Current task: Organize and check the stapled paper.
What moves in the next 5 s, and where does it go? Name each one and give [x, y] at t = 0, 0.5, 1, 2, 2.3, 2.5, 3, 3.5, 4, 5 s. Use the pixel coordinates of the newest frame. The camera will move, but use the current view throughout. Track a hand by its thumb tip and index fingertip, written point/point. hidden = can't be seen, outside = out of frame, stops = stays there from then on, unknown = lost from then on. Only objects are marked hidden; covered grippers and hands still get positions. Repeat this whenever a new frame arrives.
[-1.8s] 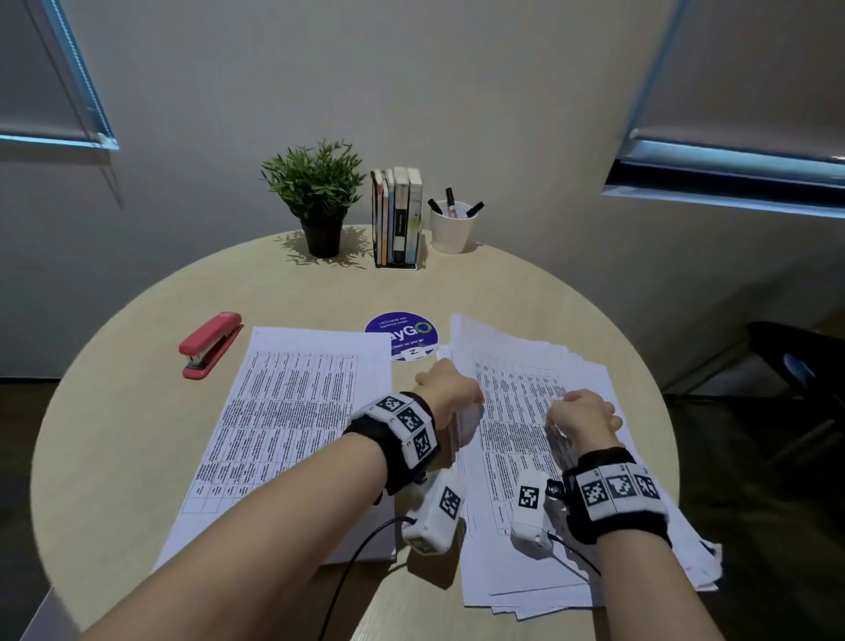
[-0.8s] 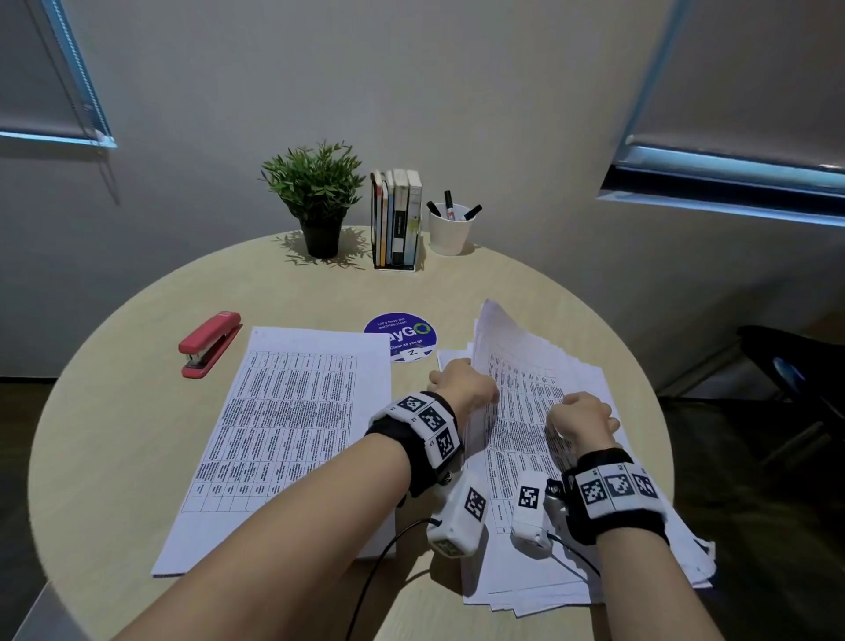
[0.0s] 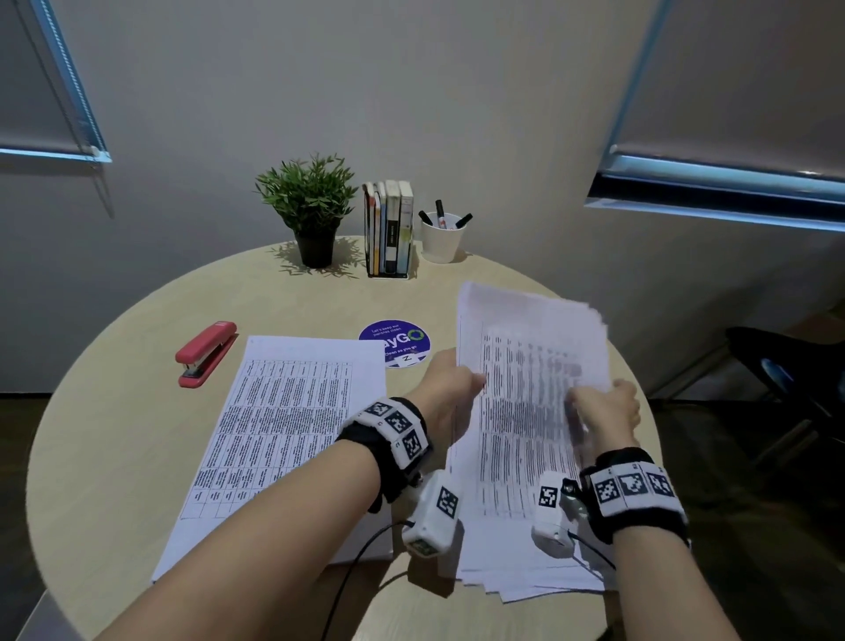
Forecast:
batch of printed sheets: [531, 416] [567, 227] [478, 258] [501, 345] [518, 318] [511, 353] [514, 353] [519, 356] [533, 302] [494, 295]
left hand: [474, 382]/[482, 367] [492, 203]/[502, 196] [416, 266]/[413, 266] [420, 329]/[418, 301] [421, 299]/[419, 281] [427, 324]/[421, 308] [431, 332]/[429, 311] [435, 321]/[436, 301] [459, 243]/[431, 186] [450, 286]/[449, 260]
right hand: [562, 398]/[601, 382] [637, 235]/[665, 219] [541, 346]/[585, 357] [606, 354]/[615, 329] [624, 319]/[638, 309] [609, 353]/[620, 333] [611, 361]/[616, 335] [616, 348]/[649, 311] [596, 275]/[591, 270] [539, 307]/[549, 297]

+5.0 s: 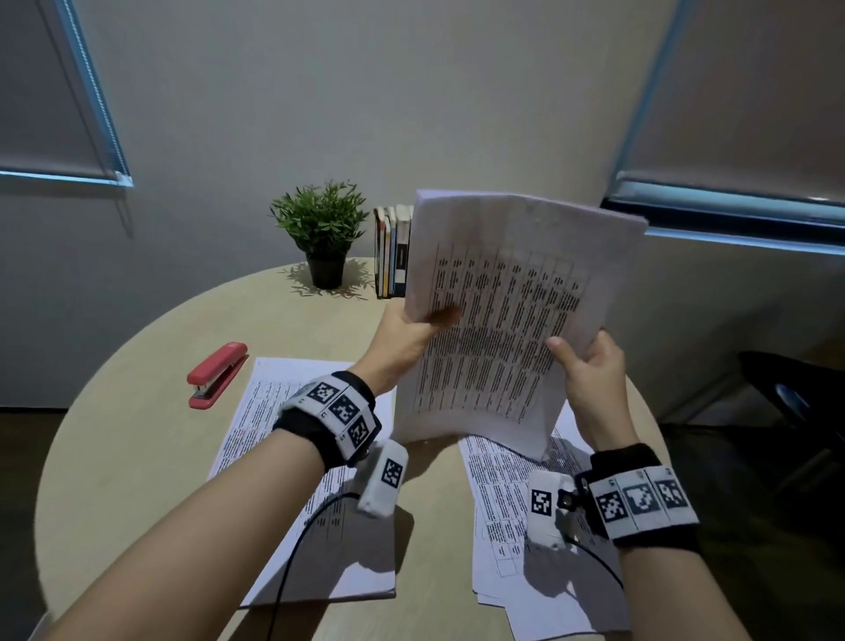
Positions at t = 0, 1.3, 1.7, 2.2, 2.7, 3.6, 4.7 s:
batch of printed sheets: [504, 324] [354, 353] [272, 470] [292, 475] [299, 444] stops
batch of printed sheets: [522, 509] [522, 509] [522, 509] [522, 509] [522, 509] [534, 473] [533, 370]
left hand: [460, 313]/[459, 287] [311, 324]/[323, 314] [238, 413]/[231, 409] [256, 416]/[234, 385] [492, 427]/[460, 422] [510, 445]/[485, 420] [504, 329]/[484, 318]
right hand: [549, 335]/[559, 325] [453, 338]/[454, 324] [384, 427]/[397, 420] [430, 409]/[448, 391] [564, 463]/[622, 444] [548, 467]/[597, 437] [589, 375]/[588, 360]

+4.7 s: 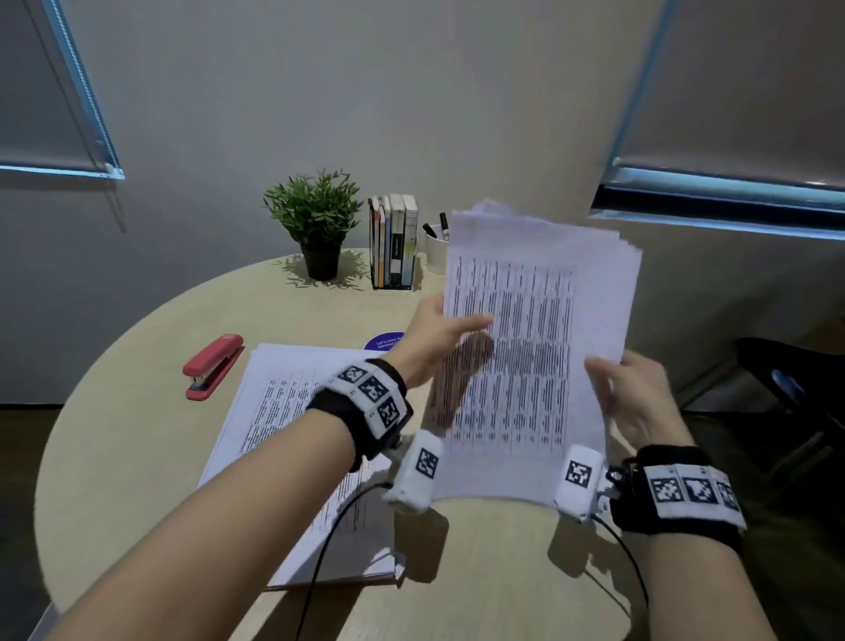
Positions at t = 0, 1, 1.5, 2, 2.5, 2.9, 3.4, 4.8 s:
batch of printed sheets: [526, 354] [532, 308] [507, 307] [288, 443] [290, 458] [296, 455] [298, 454] hidden
left hand: [498, 316]/[478, 306] [486, 302]/[484, 288] [455, 315]/[454, 308] [259, 405]/[245, 384] [270, 434]/[229, 412] [276, 420]/[240, 405] [276, 422]/[245, 414] [327, 285]/[327, 263]
right hand: [583, 361]/[582, 346] [582, 329]/[589, 324] [570, 327]/[570, 320] [389, 415]/[381, 410] [375, 442]/[390, 418] [376, 440]/[390, 419] [378, 439]/[390, 419] [420, 332]/[433, 311]

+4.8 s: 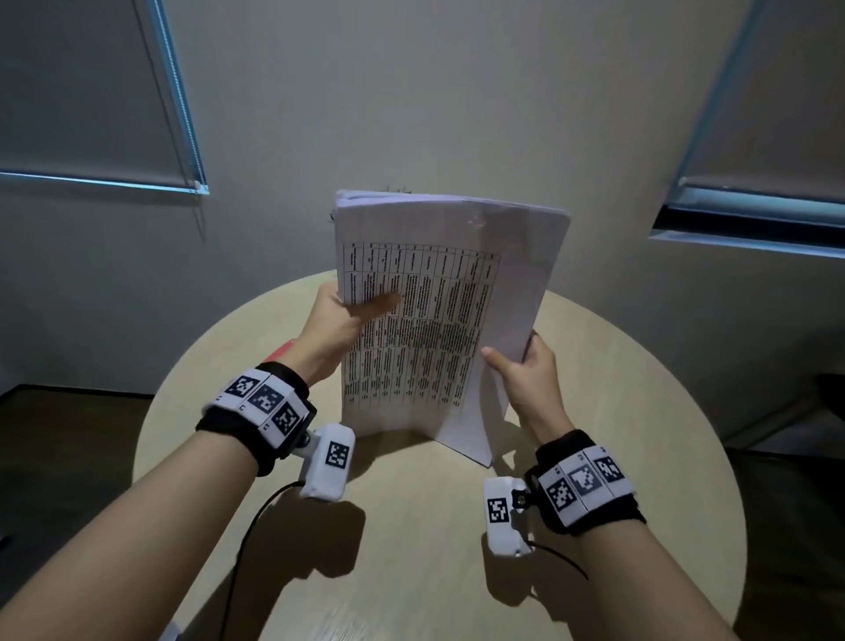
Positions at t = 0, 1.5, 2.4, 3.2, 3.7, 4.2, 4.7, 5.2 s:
stack of printed sheets: [436, 324] [456, 373] [461, 384] [465, 378] [463, 380] [465, 383] [459, 377] [462, 373]
left hand: [399, 298]/[399, 277] [378, 329]/[373, 313] [355, 285]/[373, 290] [361, 295]/[370, 301] [378, 320]/[372, 293] [378, 325]/[358, 267] [388, 353]/[384, 343] [391, 344]/[391, 336]
right hand: [482, 347]/[496, 327] [566, 364]/[578, 341] [572, 367]/[581, 341] [591, 347]/[595, 329] [586, 357]/[593, 331] [581, 359]/[587, 338] [573, 370]/[574, 354] [571, 370]/[587, 345]

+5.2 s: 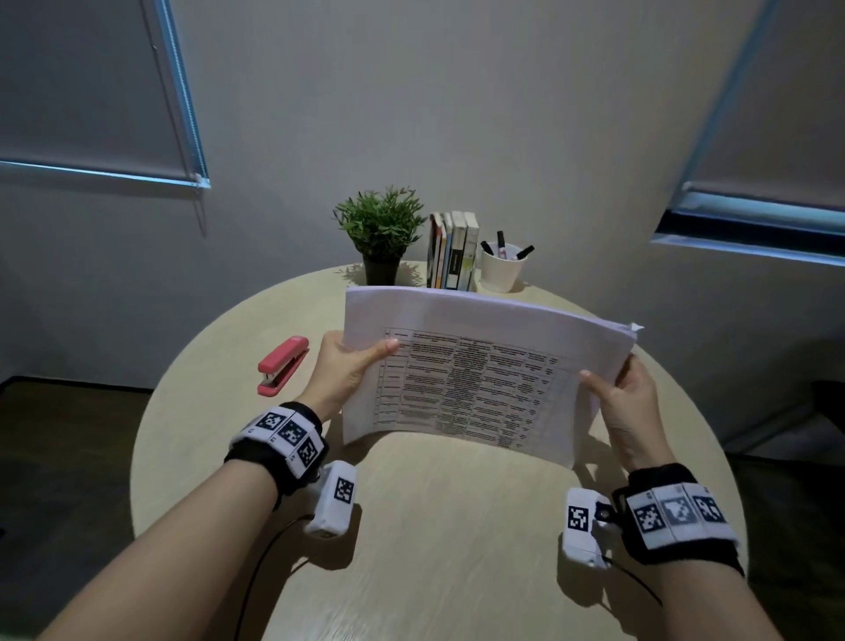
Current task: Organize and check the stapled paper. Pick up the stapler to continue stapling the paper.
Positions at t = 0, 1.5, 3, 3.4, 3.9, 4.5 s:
red stapler: [283, 363] [283, 363] [478, 392] [542, 378] [539, 436] [564, 419]
stack of printed sheets: [475, 377] [468, 522] [476, 515] stops
left hand: [396, 344]/[396, 335] [417, 476]/[404, 459] [489, 410]/[460, 403] [420, 420]/[416, 367] [425, 431]/[420, 389] [430, 405]/[437, 397]
right hand: [577, 373]/[593, 349] [468, 423]/[480, 380] [482, 371]/[473, 383] [550, 330]/[538, 352] [514, 411]/[517, 437] [546, 387]/[543, 414]

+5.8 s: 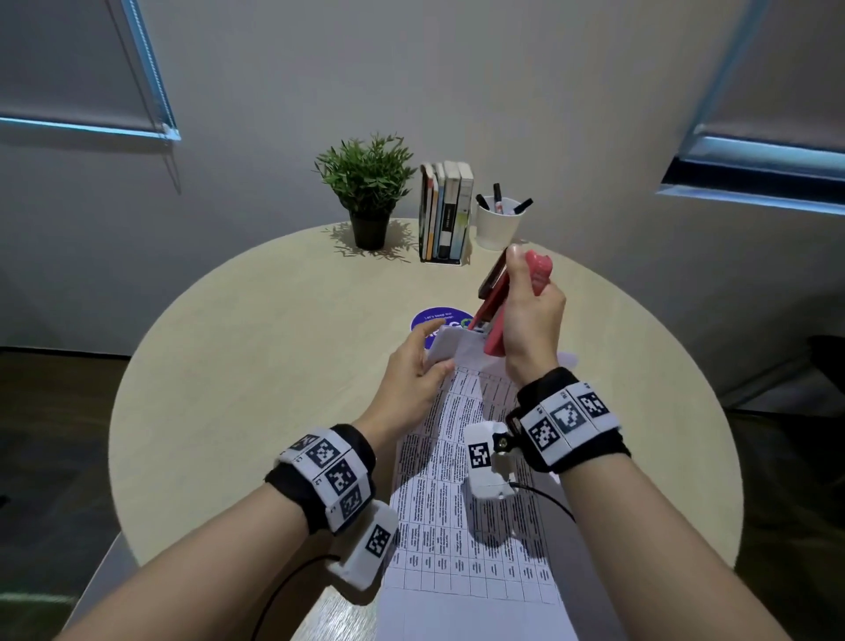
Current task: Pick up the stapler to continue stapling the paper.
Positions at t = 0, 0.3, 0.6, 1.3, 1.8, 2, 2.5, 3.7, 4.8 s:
red stapler: [502, 299] [484, 301] [480, 300] [524, 277] [585, 313] [551, 353] [525, 399] [523, 390] [472, 293]
stack of printed sheets: [475, 509] [475, 509] [475, 509] [475, 509] [475, 509] [475, 509] [475, 509] [473, 483] [474, 506]
stapled set of printed sheets: [469, 463] [470, 473] [469, 476] [457, 469] [279, 424] [289, 422] [274, 413] stops
left hand: [452, 360]/[447, 325] [462, 359]/[449, 305] [463, 360]/[450, 306] [412, 424]/[431, 409] [224, 388]/[223, 392] [250, 363]/[216, 321] [417, 391]/[411, 350] [440, 391]/[437, 381] [477, 365]/[464, 375]
right hand: [509, 244]/[492, 271] [500, 239]/[481, 271] [499, 234]/[481, 271] [560, 206]/[542, 236] [633, 259]/[611, 279] [587, 307]/[567, 322] [558, 352]/[534, 375] [555, 344]/[535, 360] [491, 231]/[473, 263]

